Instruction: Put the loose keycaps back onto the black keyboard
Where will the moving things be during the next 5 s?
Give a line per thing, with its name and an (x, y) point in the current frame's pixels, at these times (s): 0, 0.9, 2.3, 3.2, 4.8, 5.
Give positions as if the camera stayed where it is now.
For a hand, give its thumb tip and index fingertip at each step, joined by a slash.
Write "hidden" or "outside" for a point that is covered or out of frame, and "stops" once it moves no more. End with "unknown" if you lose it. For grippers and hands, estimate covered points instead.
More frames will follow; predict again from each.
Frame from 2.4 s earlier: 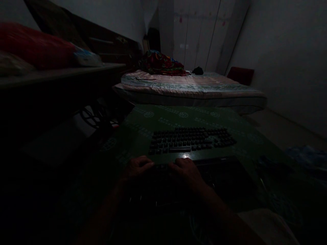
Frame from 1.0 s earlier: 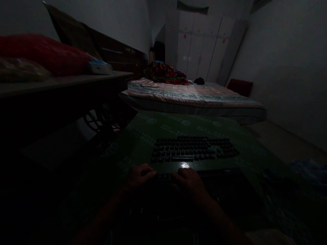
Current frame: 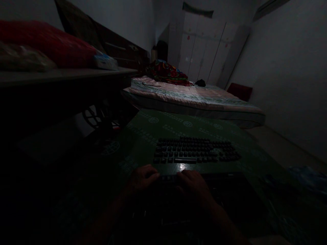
black keycap: (181, 138) (181, 138) (182, 137) (182, 136) (184, 177) (185, 177)
right hand: (180, 187)/(177, 178) (180, 188)/(177, 176) (183, 138)/(184, 140) (183, 136)/(181, 137) (188, 179)/(186, 181) (189, 179)/(188, 181)

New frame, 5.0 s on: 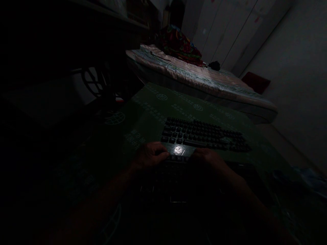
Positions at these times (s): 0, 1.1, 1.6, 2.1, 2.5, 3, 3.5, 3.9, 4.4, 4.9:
right hand: (196, 161)/(193, 163) (196, 162)/(193, 163) (196, 161)/(192, 163) (196, 161)/(195, 165) (193, 167)/(190, 159) (191, 171)/(188, 159) (193, 170)/(190, 158) (198, 161)/(194, 153) (201, 120)/(196, 119) (196, 122)/(194, 122)

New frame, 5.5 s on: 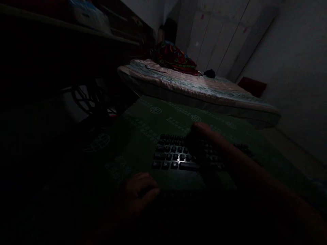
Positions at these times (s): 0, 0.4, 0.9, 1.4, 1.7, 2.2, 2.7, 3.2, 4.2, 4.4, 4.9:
black keycap: (193, 129) (194, 134) (207, 186) (200, 189) (199, 190) (200, 189) (199, 195) stops
right hand: (195, 132)/(194, 132) (198, 137)/(196, 139) (211, 189)/(205, 189) (204, 190)/(201, 192) (205, 192)/(203, 194) (207, 193)/(204, 197) (198, 208)/(197, 193) (197, 208)/(197, 193) (210, 202)/(204, 187) (213, 199)/(206, 187) (215, 200)/(207, 189)

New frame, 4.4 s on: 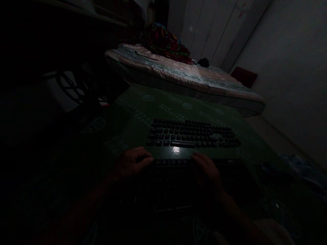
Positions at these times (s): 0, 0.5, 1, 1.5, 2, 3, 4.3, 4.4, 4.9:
black keycap: (186, 121) (186, 121) (186, 121) (186, 121) (186, 120) (184, 118) (190, 153) (190, 153) (190, 157)
right hand: (194, 165)/(190, 157) (196, 166)/(190, 159) (193, 166)/(188, 160) (195, 151)/(191, 150) (191, 119)/(188, 119) (186, 122)/(187, 123) (194, 160)/(190, 161) stops

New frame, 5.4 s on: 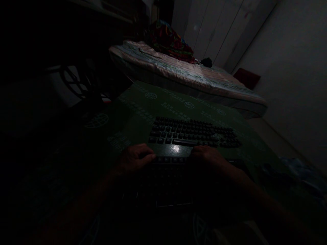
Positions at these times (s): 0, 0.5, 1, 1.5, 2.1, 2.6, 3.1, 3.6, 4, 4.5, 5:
right hand: (194, 159)/(192, 161) (196, 160)/(193, 162) (195, 160)/(194, 163) (190, 169)/(189, 160) (191, 169)/(191, 161) (192, 168)/(191, 161) (194, 165)/(190, 159) (196, 164)/(191, 156) (195, 163)/(189, 156) (197, 163)/(190, 156) (198, 158)/(193, 151)

